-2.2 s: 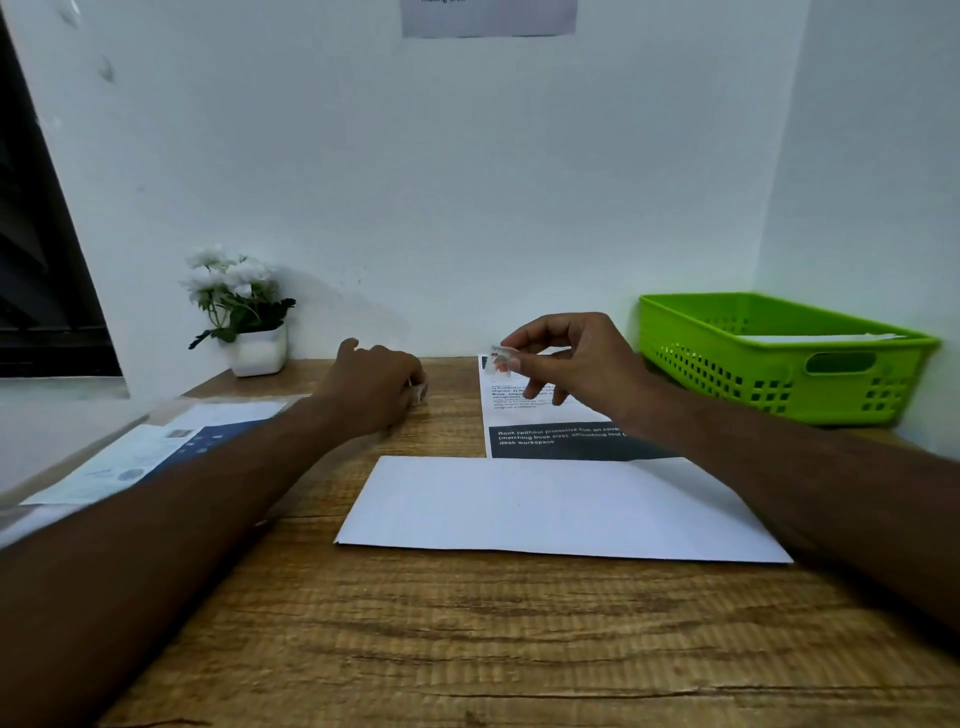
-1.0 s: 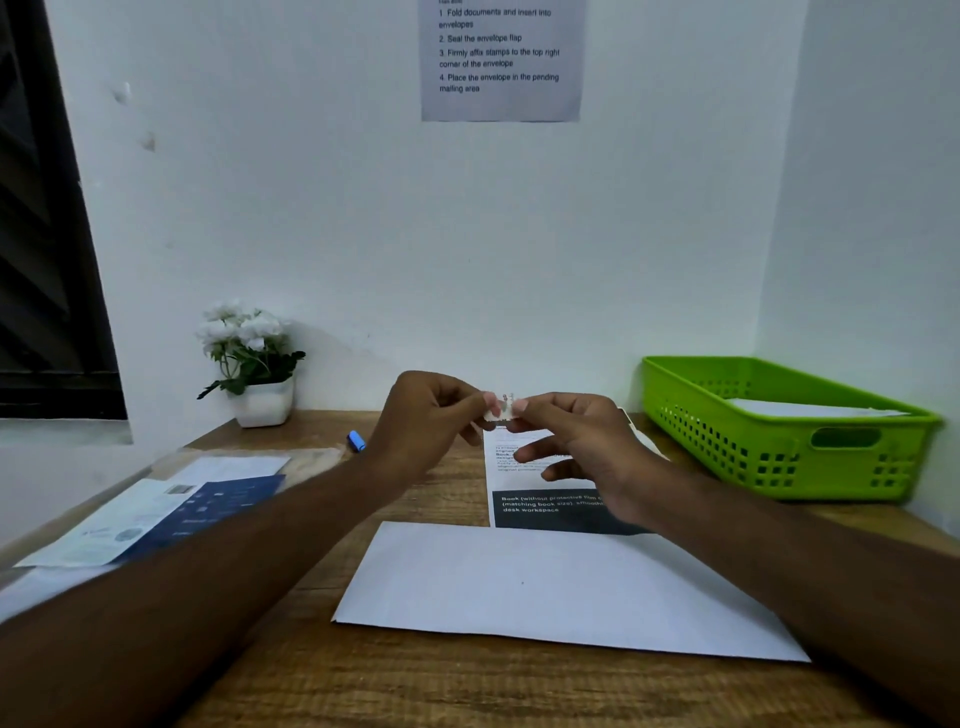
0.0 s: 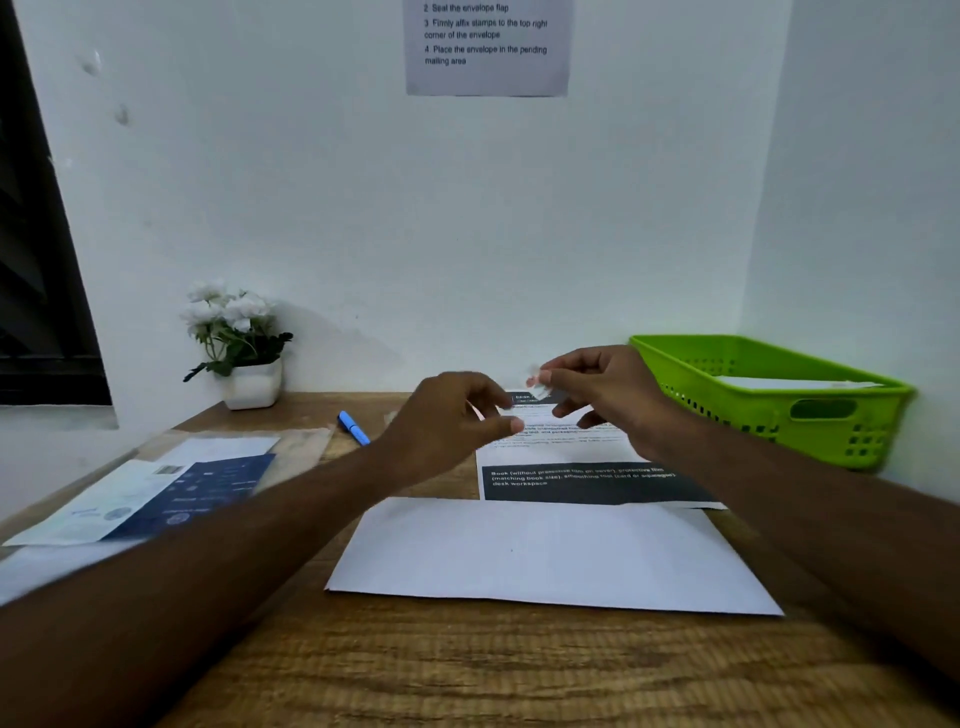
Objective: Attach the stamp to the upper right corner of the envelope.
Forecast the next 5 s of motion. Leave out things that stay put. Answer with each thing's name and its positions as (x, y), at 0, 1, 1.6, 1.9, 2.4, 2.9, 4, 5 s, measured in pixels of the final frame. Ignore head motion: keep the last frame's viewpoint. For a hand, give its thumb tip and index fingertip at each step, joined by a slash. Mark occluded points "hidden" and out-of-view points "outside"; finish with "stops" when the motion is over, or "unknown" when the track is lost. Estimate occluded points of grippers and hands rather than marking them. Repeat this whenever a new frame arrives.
small stamp sticker: (537, 384) (582, 384) (567, 380) (546, 392) (510, 379) (518, 386) (512, 395) (511, 381)
white envelope: (547, 552) (481, 533) (441, 493) (441, 493) (403, 495) (400, 496) (392, 498) (401, 493)
left hand: (522, 421)/(512, 408) (547, 460)/(529, 447) (483, 404)/(500, 402) (479, 404)/(493, 401) (485, 377)/(495, 381) (486, 374)/(488, 373) (506, 375)/(489, 394) (486, 365)/(489, 377)
right hand: (534, 376)/(541, 375) (577, 376)/(574, 379) (571, 374)/(562, 377) (549, 383)/(539, 386) (515, 375)/(509, 376) (515, 378)/(519, 385) (498, 378)/(516, 398) (539, 364)/(515, 378)

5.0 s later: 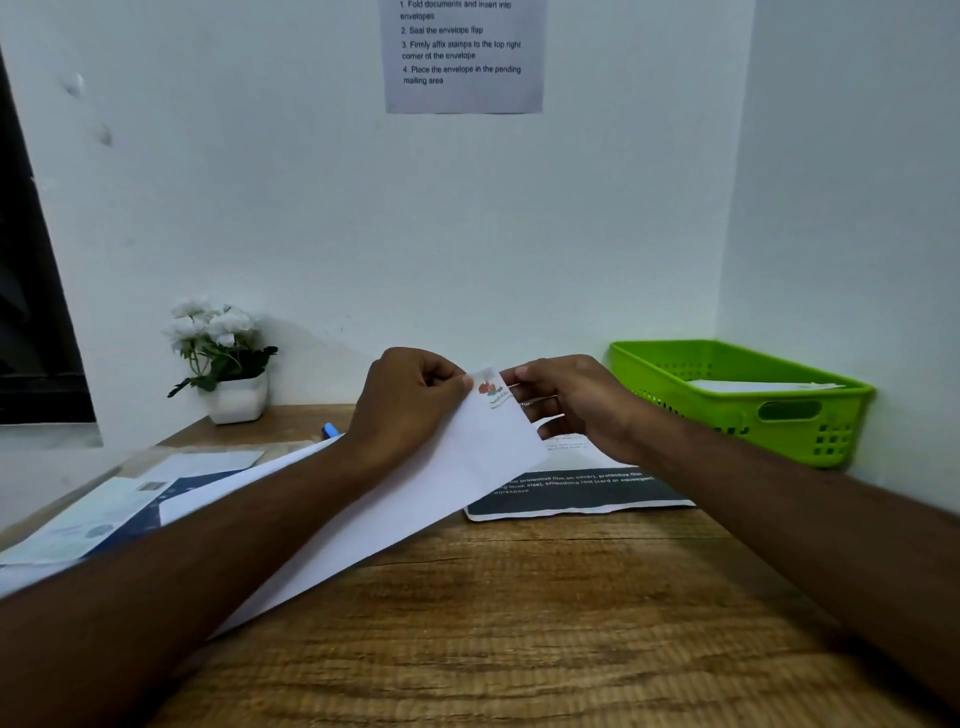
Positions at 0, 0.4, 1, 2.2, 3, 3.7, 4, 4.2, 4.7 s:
left hand: (464, 375)/(468, 387) (464, 378)/(468, 387) (455, 381)/(462, 380) (464, 384)/(470, 383) (462, 387)/(468, 385) (472, 386)/(472, 389) (474, 388)/(474, 393) (481, 390)/(477, 396) (471, 386)/(474, 392)
right hand: (516, 373)/(494, 387) (501, 386)/(497, 390) (481, 400)/(480, 374) (483, 397)/(492, 387) (477, 402)/(487, 395) (477, 397)/(493, 386) (476, 398)/(499, 389) (472, 395)/(505, 390) (484, 407)/(496, 407)

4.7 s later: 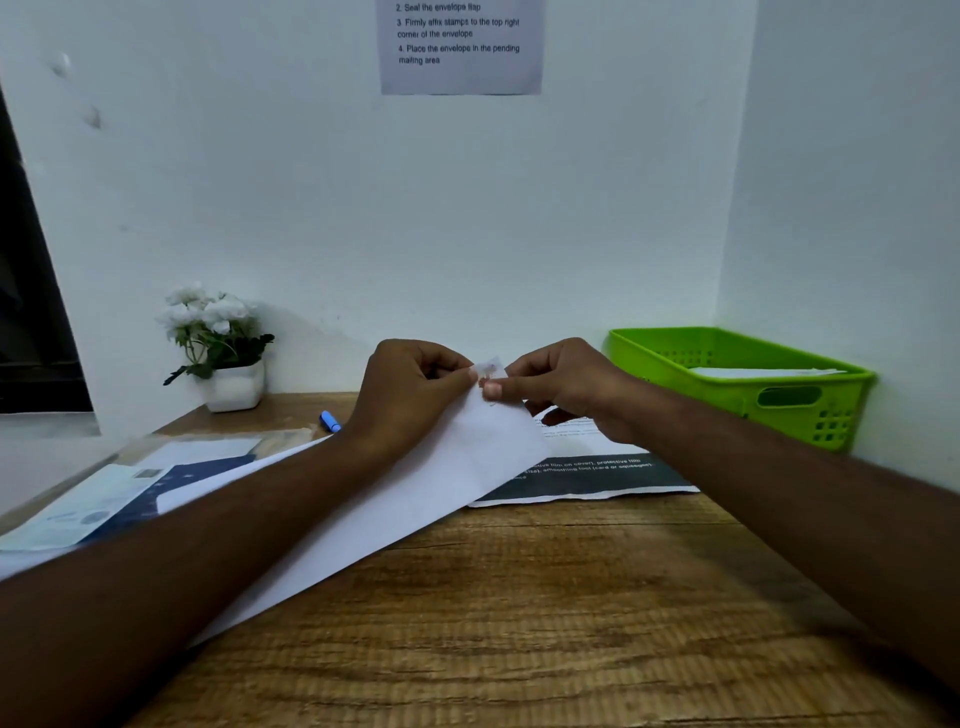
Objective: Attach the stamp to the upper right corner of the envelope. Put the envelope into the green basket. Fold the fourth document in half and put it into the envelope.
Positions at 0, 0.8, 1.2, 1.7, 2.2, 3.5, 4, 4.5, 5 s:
small stamp sticker: (489, 378) (490, 393) (492, 400) (494, 375) (543, 316) (792, 352) hidden hidden hidden
white envelope: (375, 503) (371, 505) (355, 505) (328, 421) (419, 290) (732, 305) (823, 363) (805, 369) (772, 374)
left hand: (467, 371)/(470, 378) (484, 380)/(481, 398) (491, 389)/(485, 402) (491, 372)/(475, 338) (486, 366)/(463, 370) (682, 341)/(653, 309) (772, 388)/(735, 380) (752, 400)/(739, 376) (699, 401)/(690, 361)
right hand: (480, 393)/(493, 393) (476, 411)/(500, 415) (477, 421)/(504, 429) (487, 383)/(503, 392) (531, 324)/(533, 324) (797, 344)/(786, 357) (858, 337)/(841, 356) (842, 360)/(838, 360) (792, 344)/(801, 352)

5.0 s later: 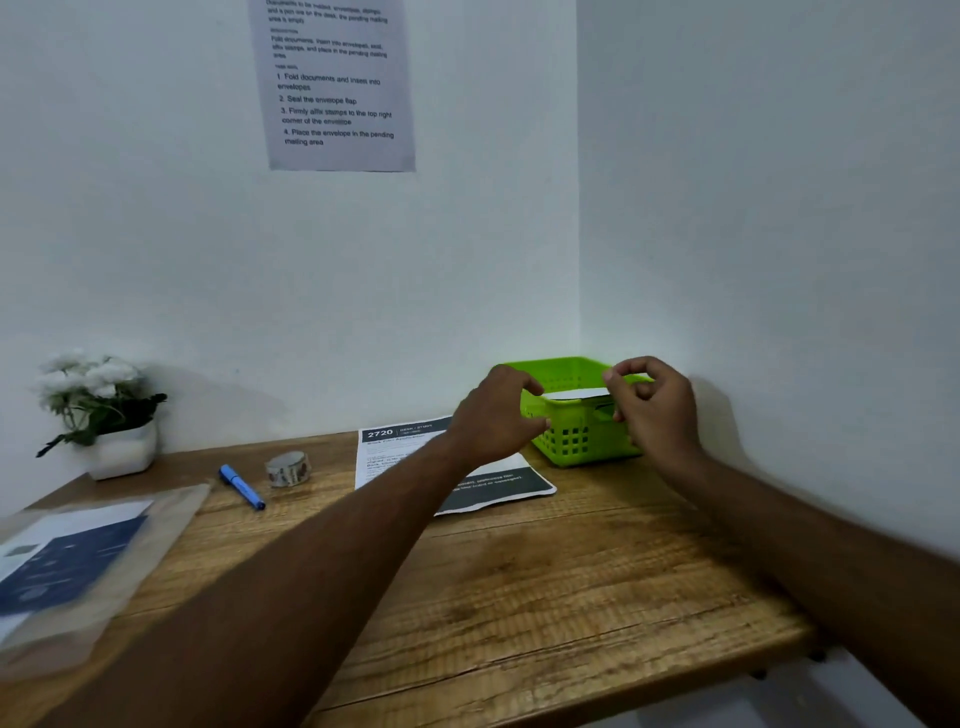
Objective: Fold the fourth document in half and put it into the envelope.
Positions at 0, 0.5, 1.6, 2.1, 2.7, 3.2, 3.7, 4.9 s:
printed document: (423, 450) (423, 450) (402, 486) (392, 538) (410, 539) (410, 537) (387, 559) (384, 594)
left hand: (547, 422)/(540, 391) (424, 460)/(414, 431) (363, 516)/(364, 498) (331, 549)/(321, 539) (334, 490)/(305, 500) (338, 503)/(313, 500) (278, 418)/(269, 458) (340, 547)/(334, 527)
right hand: (606, 372)/(612, 378) (435, 429)/(441, 433) (380, 518)/(387, 496) (348, 593)/(339, 538) (437, 466)/(436, 456) (446, 489)/(463, 422) (468, 473)/(453, 455) (437, 526)/(410, 486)

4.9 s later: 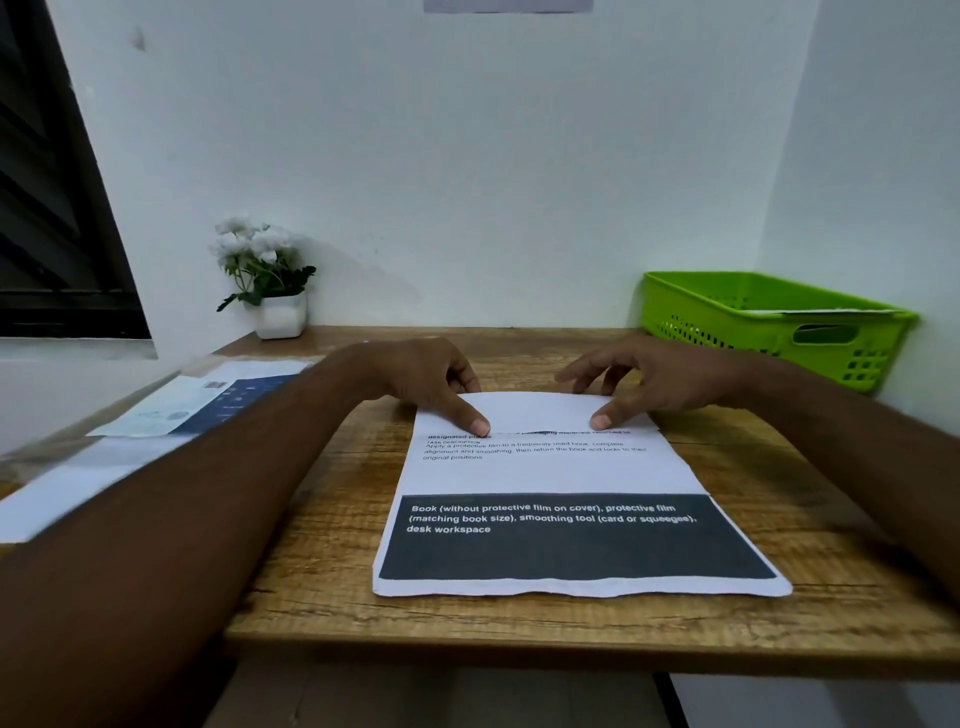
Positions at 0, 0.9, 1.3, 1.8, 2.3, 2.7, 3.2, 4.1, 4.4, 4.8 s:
printed document: (555, 480) (537, 411) (538, 426) (537, 433) (535, 431) (535, 419) (530, 384) (537, 412) (536, 420) (538, 424)
left hand: (488, 429)/(478, 411) (480, 373)/(482, 352) (477, 408)/(491, 386) (473, 417)/(493, 389) (478, 420)/(492, 386) (479, 422)/(496, 373) (469, 378)/(460, 353) (493, 427)/(482, 398) (502, 427)/(490, 405) (522, 434)/(511, 409)
right hand: (590, 427)/(558, 383) (594, 375)/(580, 353) (583, 409)/(568, 396) (580, 422)/(570, 411) (582, 425)/(570, 395) (582, 418)/(564, 354) (585, 375)/(577, 338) (587, 415)/(566, 397) (582, 438)/(552, 411) (538, 432)/(517, 412)

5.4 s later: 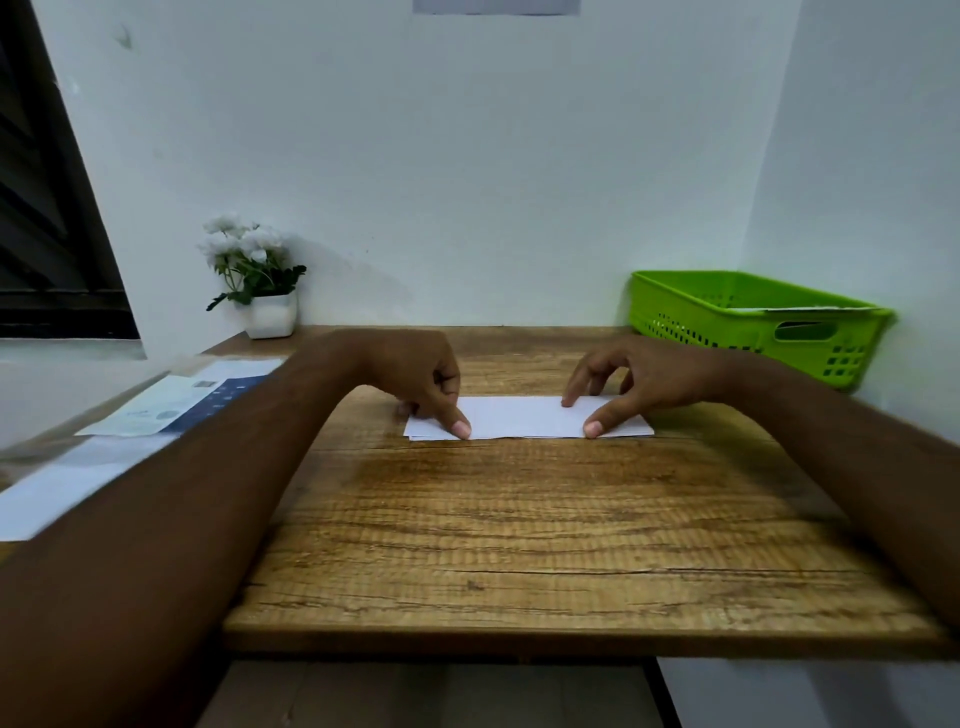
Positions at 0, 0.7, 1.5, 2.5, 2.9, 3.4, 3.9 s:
white envelope with open flap: (75, 477) (75, 477) (75, 477) (75, 477) (75, 477) (62, 491) (1, 523)
clear plastic envelope packet: (177, 402) (177, 402) (177, 402) (177, 402) (177, 402) (192, 385) (173, 389)
left hand: (467, 433)/(445, 415) (442, 395)/(397, 394) (482, 411)/(460, 410) (28, 532)/(91, 468) (80, 474)/(104, 454) (85, 379)/(90, 378) (86, 367)/(90, 361)
right hand: (587, 430)/(563, 406) (570, 380)/(572, 380) (491, 395)/(484, 390) (132, 483)/(119, 496) (81, 522)/(88, 508) outside/(53, 505) outside

